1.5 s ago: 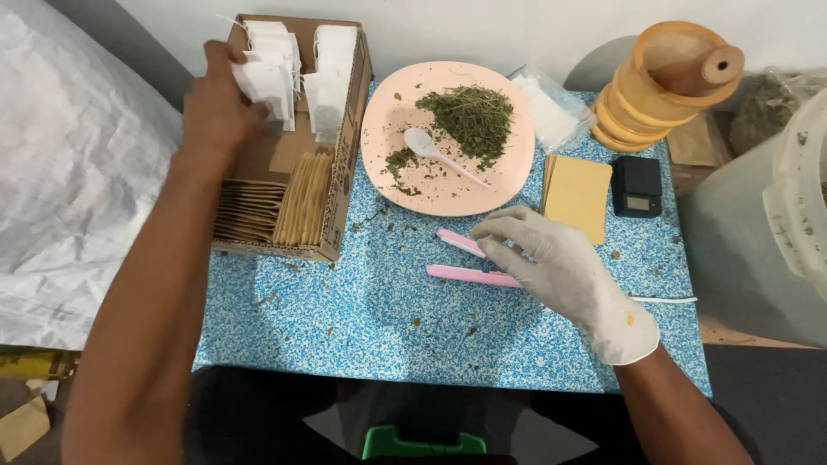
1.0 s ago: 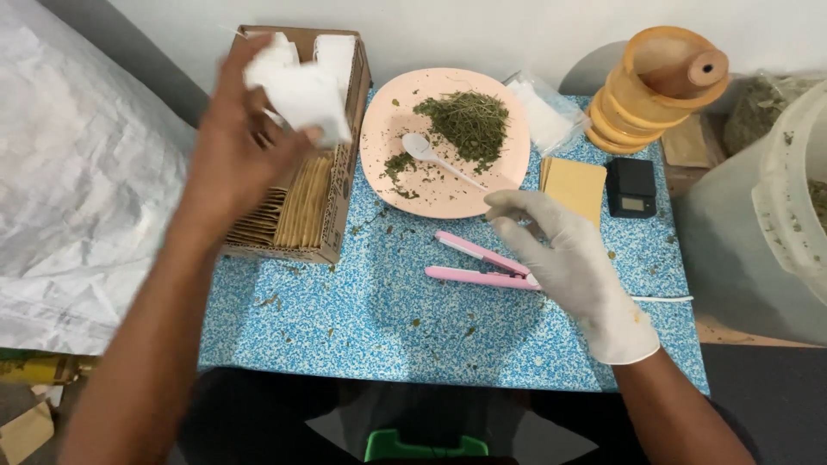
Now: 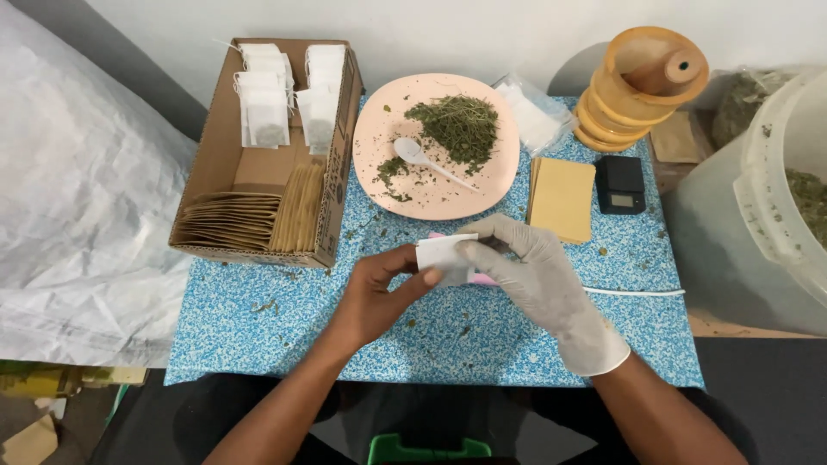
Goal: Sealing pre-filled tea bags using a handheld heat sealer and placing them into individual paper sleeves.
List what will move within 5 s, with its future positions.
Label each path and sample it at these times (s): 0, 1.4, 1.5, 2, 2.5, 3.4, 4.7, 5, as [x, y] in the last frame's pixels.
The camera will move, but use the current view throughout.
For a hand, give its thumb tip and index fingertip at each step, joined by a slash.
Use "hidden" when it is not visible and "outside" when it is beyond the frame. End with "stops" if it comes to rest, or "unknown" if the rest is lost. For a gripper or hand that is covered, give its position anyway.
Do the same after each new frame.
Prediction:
white tea bag: [447, 258] [450, 267] [458, 268] [474, 259] [455, 269] [414, 253] [428, 263] [432, 268]
pink handheld heat sealer: [481, 278] [481, 278] [481, 278] [481, 278] [481, 278] [486, 267] [532, 258] [521, 264]
left hand: [442, 274]/[449, 254] [425, 266]/[428, 260] [417, 258]/[424, 255] [445, 280]/[447, 286] [444, 286]/[434, 226] [401, 260]/[393, 204] [416, 272]/[414, 221] [422, 278]/[418, 230]
right hand: [455, 252]/[446, 240] [471, 253]/[451, 251] [476, 253]/[454, 250] [497, 240]/[481, 244] [470, 246]/[459, 253] [479, 295]/[489, 248] [516, 284]/[506, 246] [503, 288]/[494, 252]

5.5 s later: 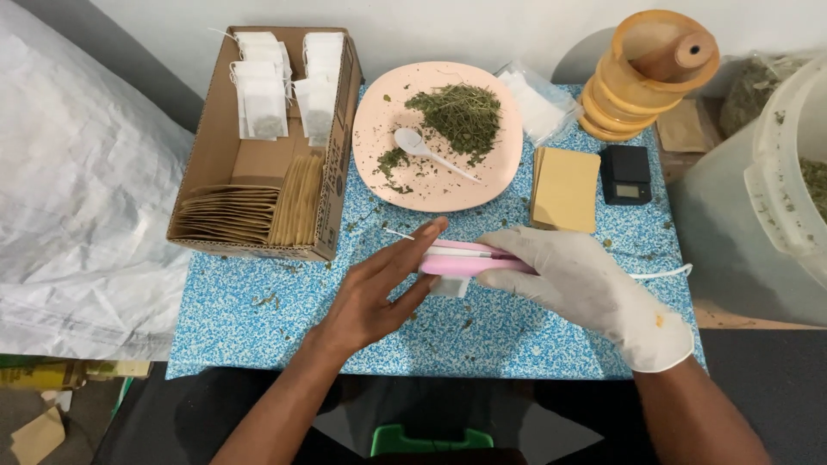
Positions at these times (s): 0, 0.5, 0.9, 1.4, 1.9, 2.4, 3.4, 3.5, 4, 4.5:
white tea bag: [450, 279] [450, 281] [449, 282] [449, 282] hidden hidden hidden hidden hidden [436, 256]
pink handheld heat sealer: [498, 261] [491, 260] [489, 260] [489, 261] [478, 264] [478, 265] [477, 266] [476, 266] [463, 260] [464, 247]
left hand: [437, 275]/[441, 226] [436, 277]/[443, 227] [435, 275]/[442, 226] [433, 276]/[437, 226] [434, 277]/[430, 215] [432, 278]/[419, 210] [432, 277]/[426, 219] [432, 277]/[426, 218] [424, 265]/[406, 198] [430, 254]/[382, 177]
right hand: [481, 278]/[474, 241] [473, 273]/[465, 240] [474, 272]/[465, 240] [474, 273]/[465, 244] [471, 275]/[460, 246] [468, 279]/[458, 251] [463, 279]/[455, 249] [461, 278]/[452, 248] [455, 271]/[445, 239] [453, 257]/[453, 227]

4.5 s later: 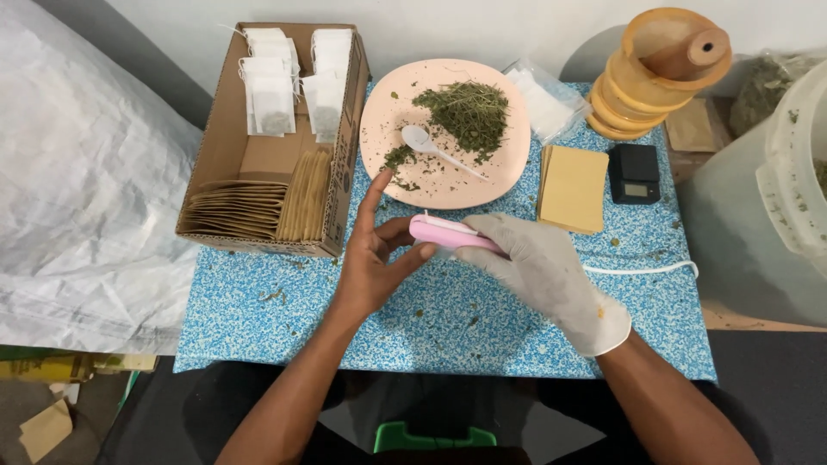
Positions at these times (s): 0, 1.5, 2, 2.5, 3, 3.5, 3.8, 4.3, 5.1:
left hand: [436, 250]/[389, 173] [444, 242]/[445, 241] [445, 243]/[446, 242] [444, 246]/[444, 244] [443, 244]/[446, 243] stops
right hand: [460, 254]/[460, 224] [460, 240]/[458, 234] [459, 242]/[457, 242] [460, 243]/[456, 243] [460, 244]/[456, 244] [455, 243]/[456, 240] [453, 242]/[454, 234] [458, 241]/[460, 216] [459, 240]/[463, 214]

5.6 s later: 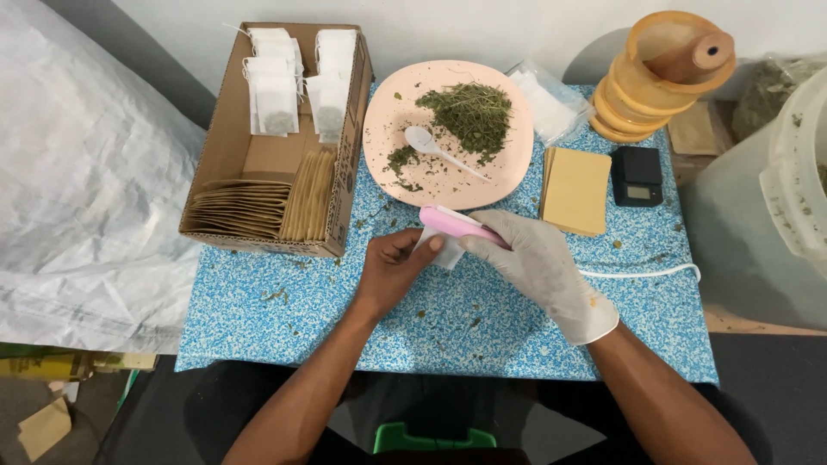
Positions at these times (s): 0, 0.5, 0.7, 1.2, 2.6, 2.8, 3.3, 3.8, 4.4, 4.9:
right hand: [463, 243]/[466, 216] [464, 242]/[467, 216] [463, 242]/[466, 217] [463, 241]/[467, 216] [463, 241]/[466, 215] [464, 238]/[467, 213] [466, 239]/[468, 214] [464, 241]/[466, 217] [457, 246]/[457, 231] [458, 243]/[461, 239]

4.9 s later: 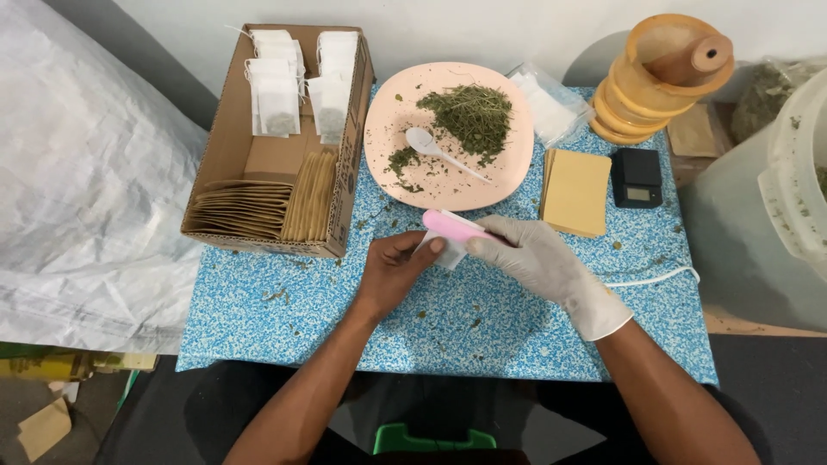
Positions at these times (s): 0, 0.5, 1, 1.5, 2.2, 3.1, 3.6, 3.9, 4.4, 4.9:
white tea bag: [447, 248] [447, 249] [447, 250] [447, 250] [447, 250] [413, 216] stops
pink handheld heat sealer: [477, 234] [477, 235] [476, 236] [475, 236] [479, 236] [510, 225] [495, 252] [496, 253] [515, 260] [515, 260]
left hand: [442, 241]/[451, 240] [443, 242]/[451, 240] [443, 243]/[450, 242] [444, 243]/[451, 242] [446, 242]/[453, 242] [405, 217]/[414, 210] [403, 217]/[410, 209] [407, 218]/[412, 211] stops
right hand: [459, 244]/[461, 240] [461, 243]/[462, 244] [464, 244]/[465, 248] [460, 245]/[461, 244] [459, 248]/[461, 243] [490, 246]/[497, 209] [477, 271]/[485, 227] [475, 274]/[482, 228] [508, 237]/[515, 202] [566, 237]/[571, 204]

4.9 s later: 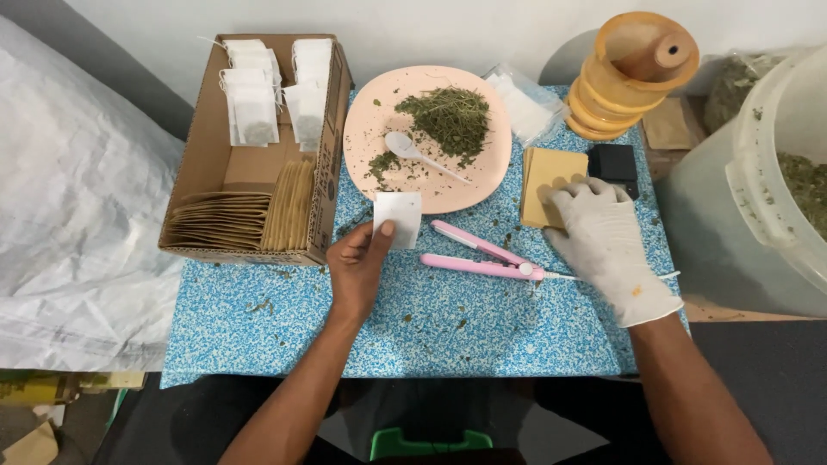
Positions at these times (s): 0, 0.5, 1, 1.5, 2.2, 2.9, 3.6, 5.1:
white tea bag: [397, 220] [397, 220] [402, 221] [419, 246] [454, 275] [457, 277] [435, 271] hidden
brown paper sleeve: [556, 185] [554, 187] [557, 171] [472, 238] [445, 274] [434, 280] [429, 271] [414, 282]
left hand: [389, 222]/[398, 216] [388, 223]/[397, 218] [393, 234]/[397, 221] [407, 255]/[420, 231] [435, 288]/[444, 269] [440, 288]/[452, 269] [428, 275]/[441, 264] [435, 271]/[420, 269]
right hand: [548, 234]/[552, 201] [559, 231]/[554, 220] [582, 177]/[576, 163] [524, 215]/[492, 218] [491, 251]/[452, 250] [454, 278]/[428, 233] [456, 265]/[432, 258] [436, 277]/[452, 284]

